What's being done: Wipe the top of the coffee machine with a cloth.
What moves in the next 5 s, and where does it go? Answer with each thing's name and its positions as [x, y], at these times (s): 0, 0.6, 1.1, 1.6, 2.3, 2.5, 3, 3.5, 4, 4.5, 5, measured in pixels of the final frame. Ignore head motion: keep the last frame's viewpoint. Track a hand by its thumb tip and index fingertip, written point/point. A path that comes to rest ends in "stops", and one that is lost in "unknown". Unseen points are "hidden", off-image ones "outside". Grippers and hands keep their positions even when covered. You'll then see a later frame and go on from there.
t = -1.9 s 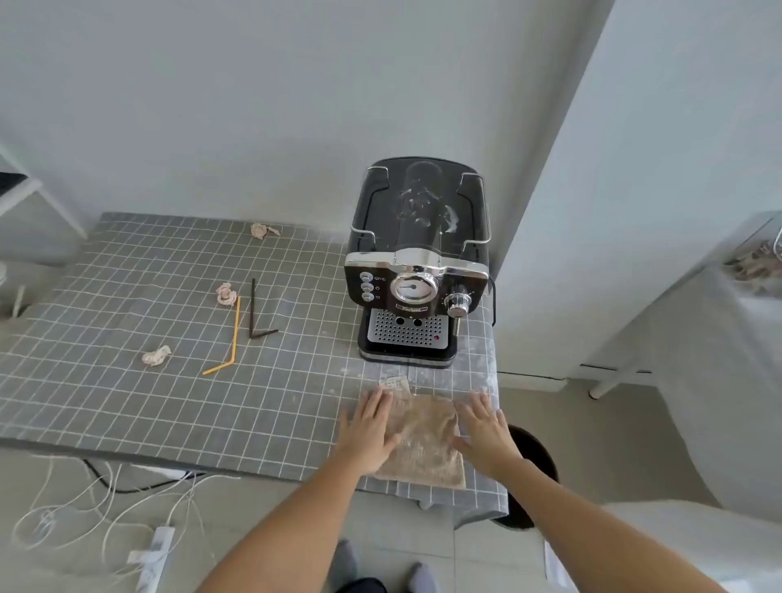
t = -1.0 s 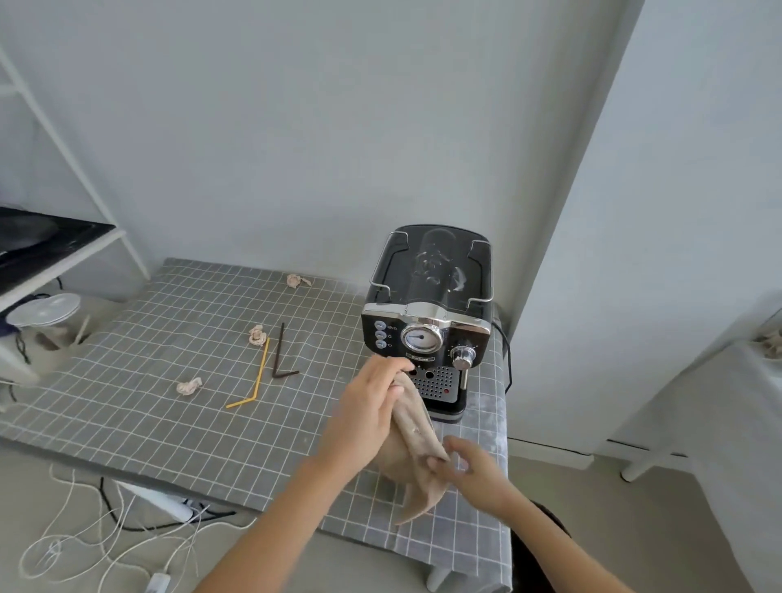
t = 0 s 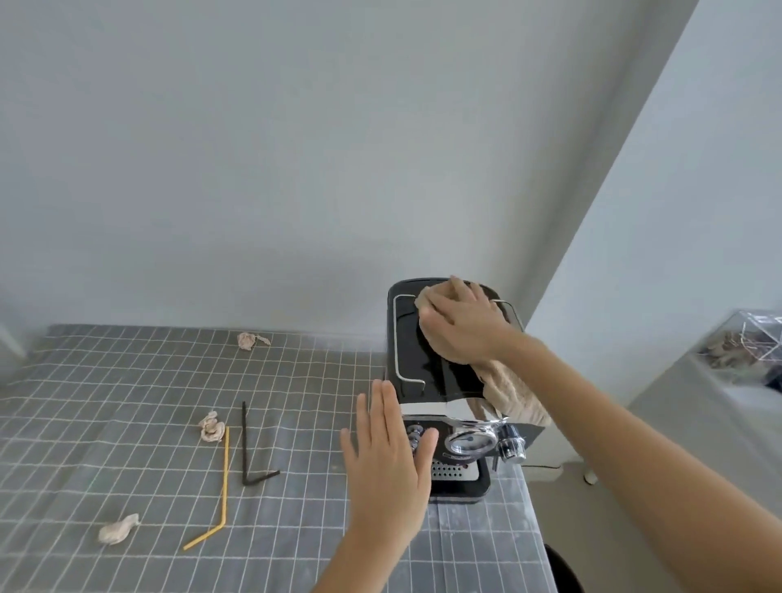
beige cloth: [495, 373] [489, 328] [490, 330] [485, 326] [476, 350] [479, 363] [458, 355] [466, 359] [474, 335] [480, 335] [483, 343]
left hand: [429, 423]/[388, 388] [443, 423]/[401, 383] [447, 433]/[401, 389] [451, 443]/[401, 387] [453, 438]/[404, 383] [455, 442]/[404, 384] [452, 443]/[404, 386] [450, 442]/[404, 385] [450, 446]/[403, 388] [451, 441]/[405, 388] [447, 435]/[405, 394]
right hand: [424, 313]/[420, 303] [426, 325]/[414, 307] [416, 335]/[403, 319] [422, 334]/[410, 317] [426, 349]/[405, 338] [434, 365]/[409, 346] [421, 362]/[402, 333] [427, 356]/[412, 323] [434, 334]/[433, 307] [439, 329]/[454, 300] [443, 334]/[452, 306]

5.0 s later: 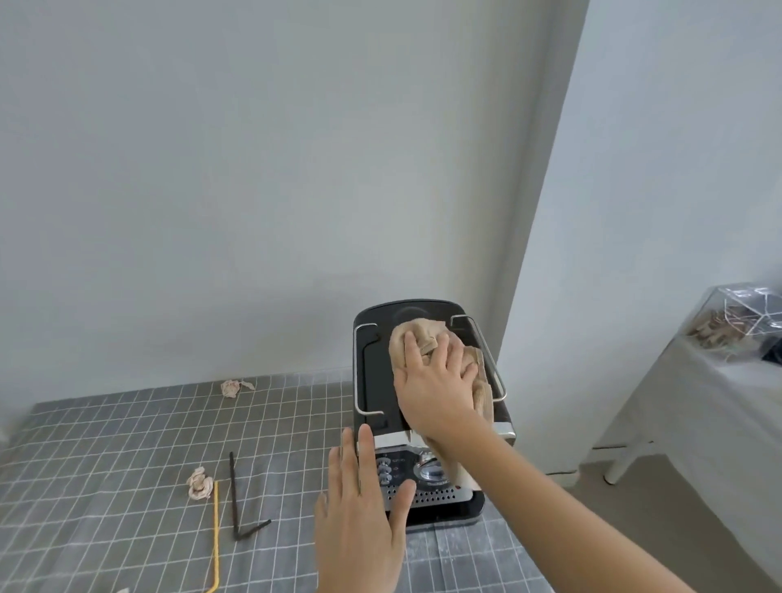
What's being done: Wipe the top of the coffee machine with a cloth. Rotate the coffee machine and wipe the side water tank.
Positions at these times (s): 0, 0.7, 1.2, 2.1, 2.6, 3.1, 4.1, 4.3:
beige cloth: [446, 367] [422, 350] [442, 403] [449, 395] [478, 443] [522, 567] outside outside
left hand: [410, 473]/[369, 433] [416, 474]/[368, 415] [413, 476]/[365, 419] [421, 474]/[360, 421] [422, 499]/[359, 415] [396, 476]/[366, 422] [351, 381]/[343, 370] [351, 366]/[368, 373]
right hand: [402, 365]/[411, 333] [393, 347]/[385, 325] [429, 353]/[426, 298] [422, 388]/[430, 352] [466, 377]/[468, 396] [533, 489]/[496, 511] [521, 445]/[513, 448] [512, 344]/[503, 356]

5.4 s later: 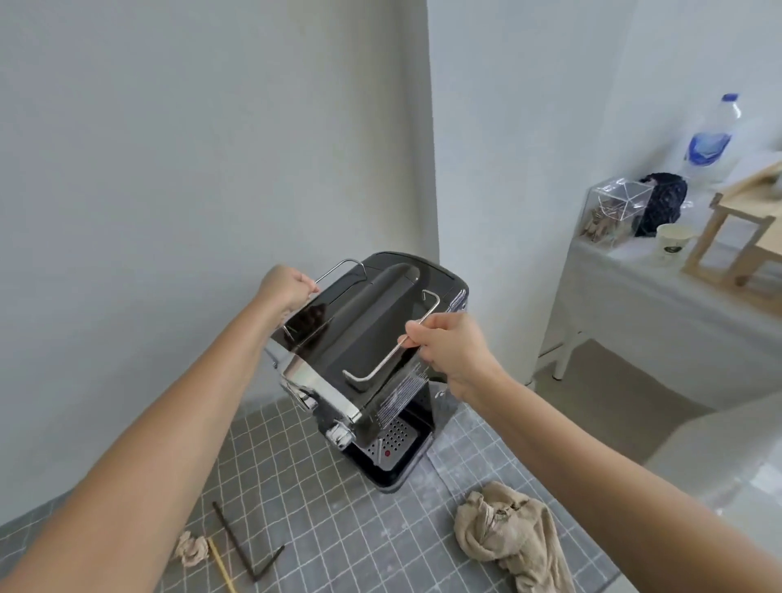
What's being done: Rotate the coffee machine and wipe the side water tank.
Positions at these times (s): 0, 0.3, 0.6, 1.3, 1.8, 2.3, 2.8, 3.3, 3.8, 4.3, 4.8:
beige cloth: [511, 534] [511, 534] [511, 534] [494, 530] [516, 474] [460, 403] [475, 391] [463, 376] [458, 404] [441, 435] [446, 415]
black and chrome coffee machine: [370, 363] [376, 375] [377, 380] [398, 371] stops
left hand: [306, 286]/[315, 289] [323, 288]/[330, 296] [326, 294]/[333, 303] [454, 353]/[447, 311] [452, 347]/[453, 316] [449, 346]/[453, 320] [446, 346]/[451, 323] stops
right hand: [409, 323]/[407, 342] [398, 350]/[395, 366] [401, 365]/[397, 385] [493, 578]/[472, 510] [533, 449]/[534, 428] [487, 366]/[475, 350] [491, 370]/[475, 358] [461, 364]/[484, 345] [469, 385]/[475, 370] [478, 384]/[486, 380] [479, 367]/[493, 355]

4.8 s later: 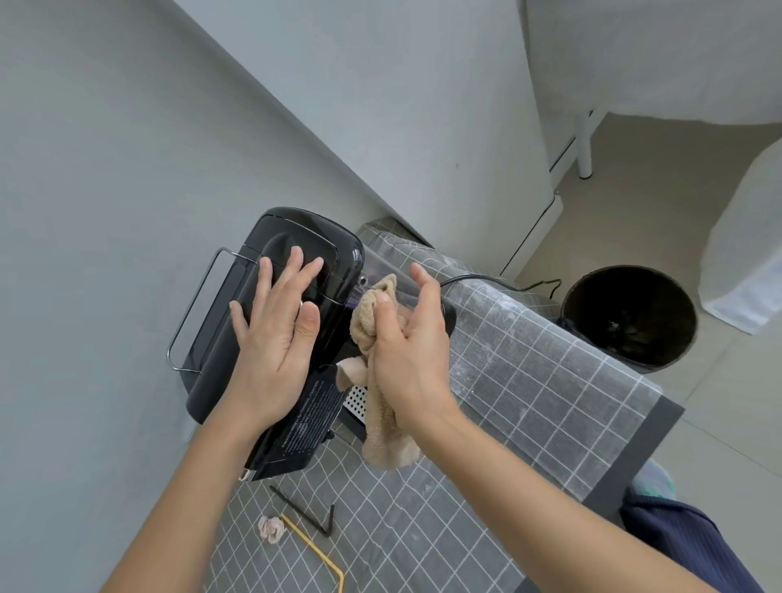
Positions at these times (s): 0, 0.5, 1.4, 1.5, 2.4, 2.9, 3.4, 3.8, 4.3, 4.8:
beige cloth: [376, 373] [499, 385] [509, 405] [473, 373] [401, 387] [402, 365] [464, 368] [385, 362] [395, 351] [445, 308]
left hand: [311, 300]/[321, 259] [314, 299]/[320, 257] [308, 297]/[321, 257] [307, 296]/[321, 255] [306, 298]/[323, 258] [305, 296]/[322, 255] [304, 298]/[323, 257] [282, 297]/[319, 257] [280, 298]/[319, 257] [287, 296]/[320, 255]
right hand: [388, 297]/[411, 263] [505, 352]/[486, 348] [475, 372]/[474, 352] [451, 338]/[476, 327] [429, 342]/[449, 334] [358, 337]/[360, 307] [408, 335]/[401, 314] [323, 388]/[331, 343] [325, 376]/[338, 323] [403, 243]/[374, 248]

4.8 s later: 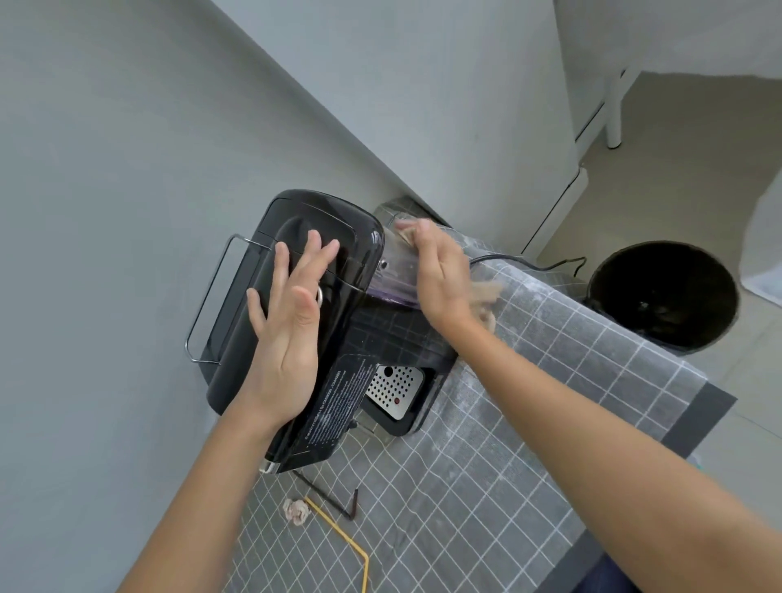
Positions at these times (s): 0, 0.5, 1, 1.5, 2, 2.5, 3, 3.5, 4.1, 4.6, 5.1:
beige cloth: [470, 293] [430, 347] [433, 358] [491, 360] [448, 285] [409, 277] [438, 278] [431, 282] [443, 306] [360, 364] [394, 311]
left hand: [304, 286]/[337, 240] [303, 283]/[338, 238] [293, 284]/[332, 236] [293, 289]/[333, 237] [301, 283]/[335, 235] [304, 284]/[334, 236] [311, 282]/[336, 237] [312, 280]/[336, 236] [311, 282]/[337, 237] [289, 281]/[332, 236] [318, 278]/[339, 237]
right hand: [425, 225]/[393, 230] [391, 297]/[430, 265] [399, 375]/[391, 333] [451, 415]/[468, 365] [420, 295]/[425, 270] [380, 301]/[386, 286] [417, 304]/[413, 303] [400, 295]/[406, 293] [444, 290]/[459, 265] [335, 384]/[371, 329] [378, 317]/[405, 278]

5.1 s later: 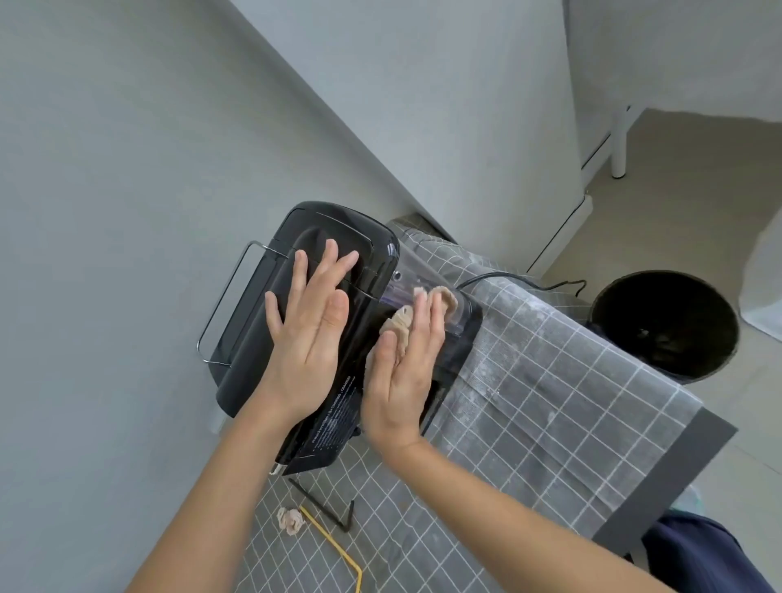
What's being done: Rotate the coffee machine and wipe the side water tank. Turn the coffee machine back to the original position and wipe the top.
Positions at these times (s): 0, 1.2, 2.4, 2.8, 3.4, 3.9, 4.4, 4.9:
beige cloth: [403, 324] [407, 344] [497, 431] [497, 431] [497, 431] [497, 431] [497, 431] [502, 415]
black and chrome coffee machine: [342, 333] [342, 333] [341, 350] [329, 356] [299, 335] [330, 329] [325, 336] [326, 338]
left hand: [338, 289]/[360, 250] [336, 290]/[355, 251] [196, 294]/[214, 286] [218, 286]/[242, 291] [183, 367]/[186, 370] [222, 363]/[230, 363] [225, 368]/[237, 365] [289, 453]/[285, 425]
right hand: [391, 329]/[418, 293] [393, 350]/[425, 311] [352, 368]/[349, 389] [319, 335]/[309, 363] [274, 215]/[264, 222] [319, 217]/[312, 217] [392, 199]/[389, 218] [522, 449]/[492, 442]

